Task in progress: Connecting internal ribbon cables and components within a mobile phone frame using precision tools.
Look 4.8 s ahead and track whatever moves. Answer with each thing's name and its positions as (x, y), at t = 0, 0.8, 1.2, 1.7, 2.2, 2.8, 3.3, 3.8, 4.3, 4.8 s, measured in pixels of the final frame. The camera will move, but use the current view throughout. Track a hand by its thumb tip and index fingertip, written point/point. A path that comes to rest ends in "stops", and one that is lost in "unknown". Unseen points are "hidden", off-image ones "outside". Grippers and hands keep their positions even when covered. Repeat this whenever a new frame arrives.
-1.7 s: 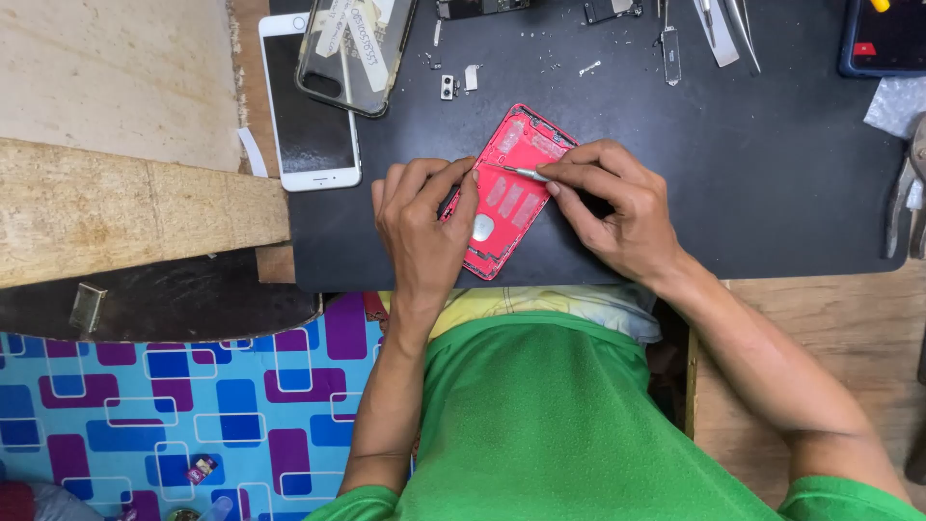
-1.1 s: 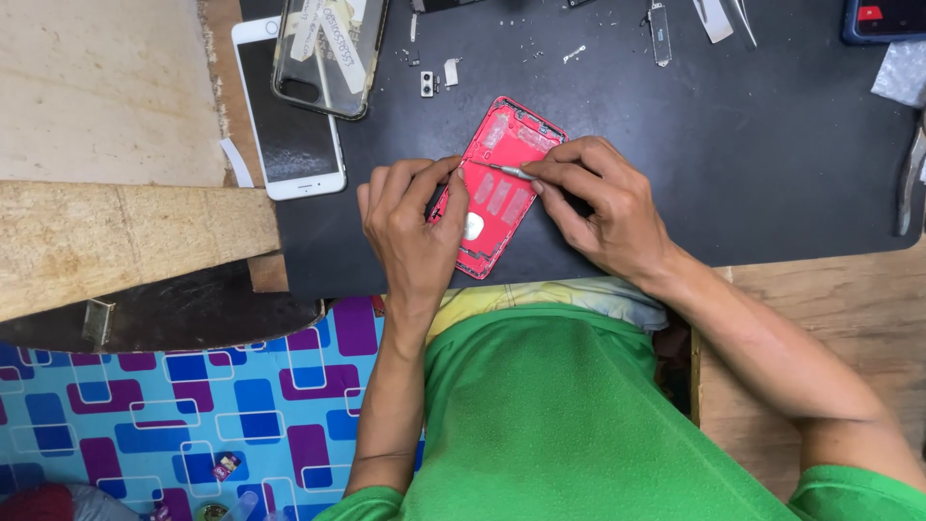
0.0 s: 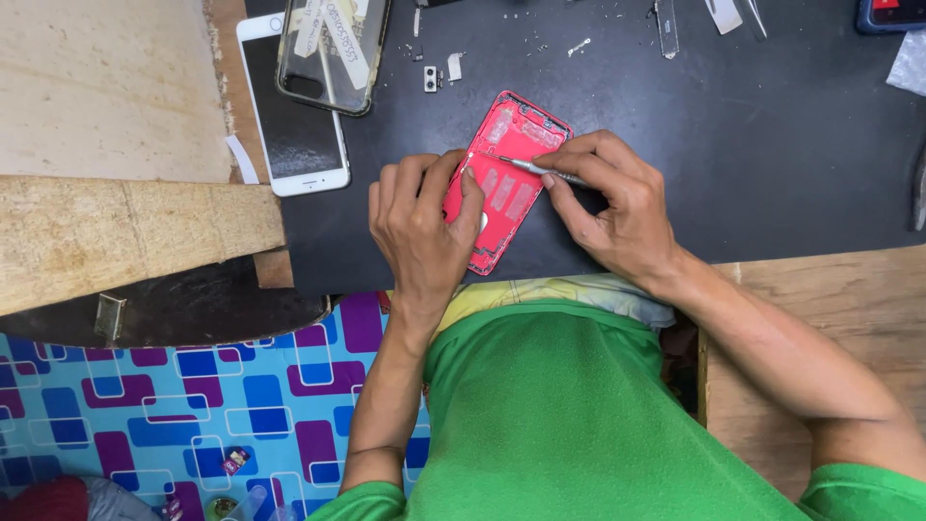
red phone back housing: (503, 182) (499, 184) (492, 184) (475, 189) (474, 190) (477, 191) (477, 191) (478, 191) (480, 191) (490, 185)
silver precision screwdriver with red cap: (550, 172) (639, 104) (625, 114) (590, 151) stops
left hand: (463, 171)/(463, 156) (462, 171)/(460, 157) (448, 194)/(440, 175) (430, 198)/(435, 176) (434, 197)/(438, 180) (443, 196)/(445, 178) (437, 195)/(443, 172) (441, 187)/(445, 163) (453, 178)/(449, 155) (450, 172)/(453, 158)
right hand: (545, 171)/(536, 163) (637, 101)/(631, 88) (631, 110)/(629, 99) (480, 179)/(464, 161) (472, 168)/(475, 162) (470, 158)/(482, 157) (463, 155)/(473, 154) (459, 154)/(472, 152) (458, 156)/(474, 153) (523, 74)/(527, 72)

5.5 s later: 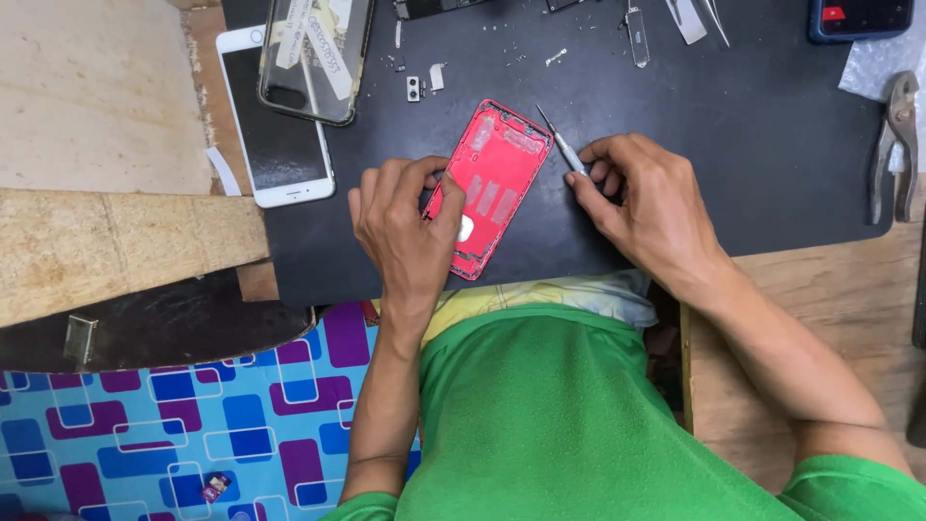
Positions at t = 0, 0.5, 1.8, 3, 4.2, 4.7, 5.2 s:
silver precision screwdriver with red cap: (573, 161) (545, 183) (516, 179) (516, 197) (520, 180) stops
right hand: (576, 176)/(586, 163) (541, 184)/(540, 176) (518, 187)/(511, 179) (526, 203)/(515, 193) (528, 187)/(520, 176) (522, 186)/(516, 176) (521, 185)/(513, 174)

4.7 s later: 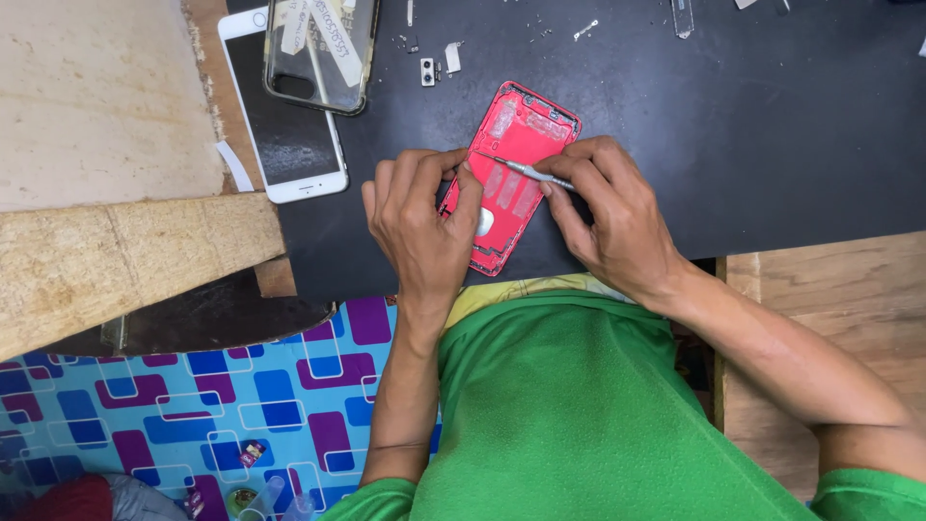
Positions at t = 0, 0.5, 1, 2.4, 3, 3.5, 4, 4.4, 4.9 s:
silver precision screwdriver with red cap: (543, 177) (541, 176) (539, 173) (537, 175) (537, 174) (537, 174) (567, 159) (646, 87) (611, 98)
right hand: (545, 179)/(539, 168) (544, 178)/(536, 167) (527, 173)/(527, 162) (517, 169)/(530, 169) (515, 165)/(531, 169) (517, 162)/(534, 169) (539, 154)/(548, 152) (631, 75)/(631, 70) (591, 91)/(587, 85)

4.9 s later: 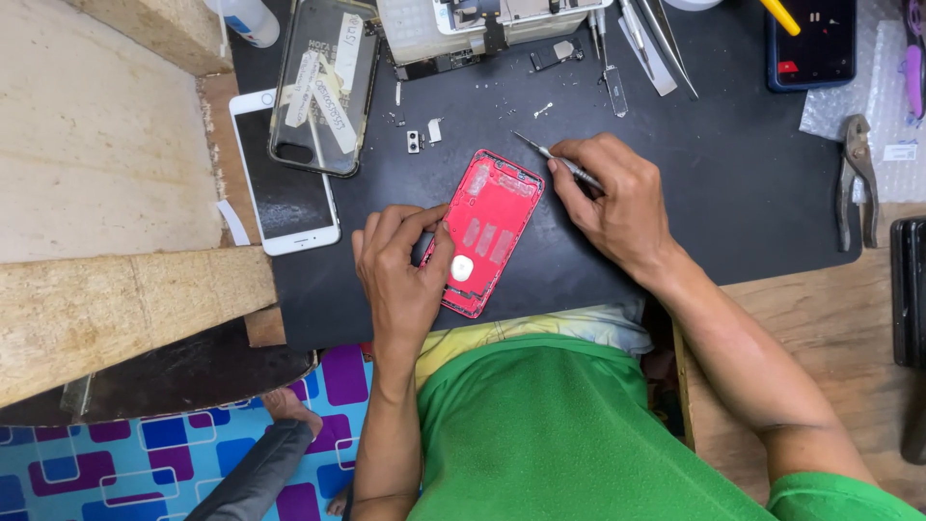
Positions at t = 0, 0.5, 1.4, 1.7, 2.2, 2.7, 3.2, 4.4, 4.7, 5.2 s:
silver precision screwdriver with red cap: (567, 164) (566, 165) (565, 176) (524, 260) (506, 246) (501, 246) stops
left hand: (441, 226)/(448, 212) (441, 225)/(448, 214) (444, 231)/(447, 215) (428, 240)/(437, 219) (432, 239)/(440, 220) (431, 238)/(441, 222) stops
right hand: (550, 158)/(547, 153) (547, 157)/(546, 154) (551, 172)/(550, 167) (506, 259)/(502, 251) (497, 245)/(494, 237) (491, 245)/(489, 237) (493, 245)/(489, 237) (484, 238)/(493, 237) stops

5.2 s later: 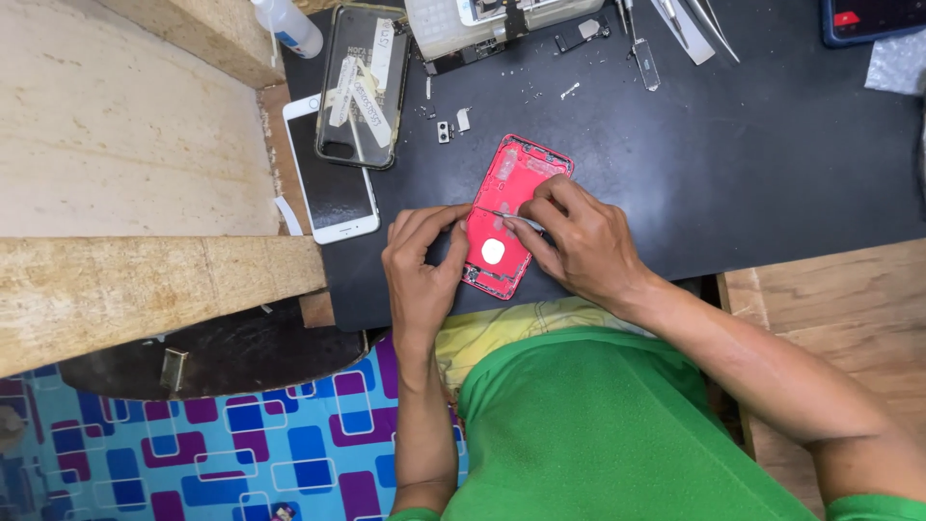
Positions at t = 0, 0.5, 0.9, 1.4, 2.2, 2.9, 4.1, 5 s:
silver precision screwdriver with red cap: (527, 223) (526, 223) (525, 224) (527, 224) (529, 224) (538, 215) (569, 204) (521, 241)
left hand: (462, 222)/(471, 209) (462, 221)/(471, 207) (462, 221)/(472, 208) (462, 222)/(471, 209) (459, 225)/(466, 212) (458, 223)/(465, 214) (517, 291)/(450, 249) (477, 247)/(459, 206)
right hand: (516, 216)/(524, 217) (517, 215)/(527, 219) (516, 217)/(526, 219) (516, 217)/(526, 219) (514, 217)/(520, 219) (522, 208)/(524, 207) (555, 207)/(567, 220) (506, 228)/(483, 211)

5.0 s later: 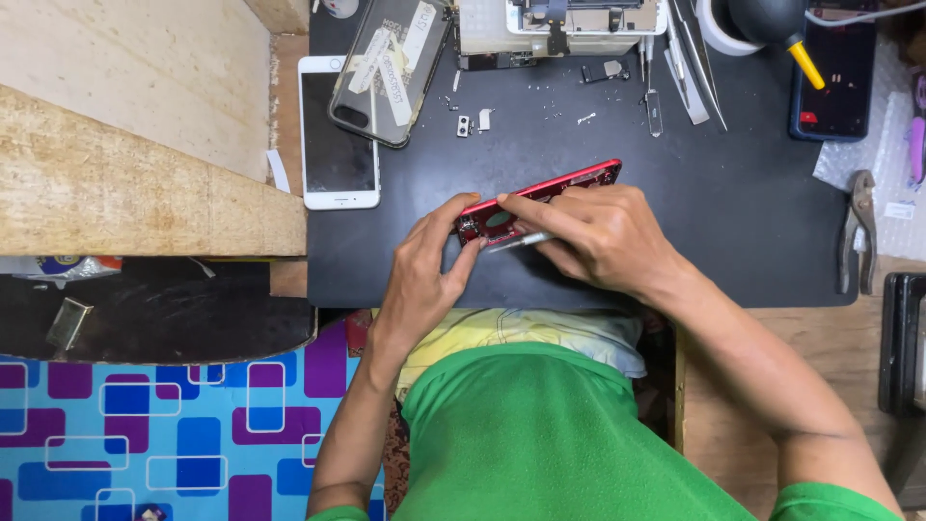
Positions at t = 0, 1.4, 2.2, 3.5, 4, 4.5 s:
silver precision screwdriver with red cap: (538, 237) (579, 219) (642, 186) (622, 103) (608, 108) (642, 154)
tiny silver metal bracket: (586, 119) (586, 119) (586, 119) (586, 119) (586, 118) (612, 147)
left hand: (480, 240)/(477, 194) (481, 242)/(476, 192) (488, 237)/(453, 157) (495, 259)/(466, 175) (498, 259)/(460, 171) (498, 255)/(460, 182)
right hand: (526, 223)/(507, 202) (563, 204)/(539, 194) (587, 238)/(612, 124) (605, 113)/(603, 104) (605, 118)/(599, 104) (624, 166)/(621, 154)

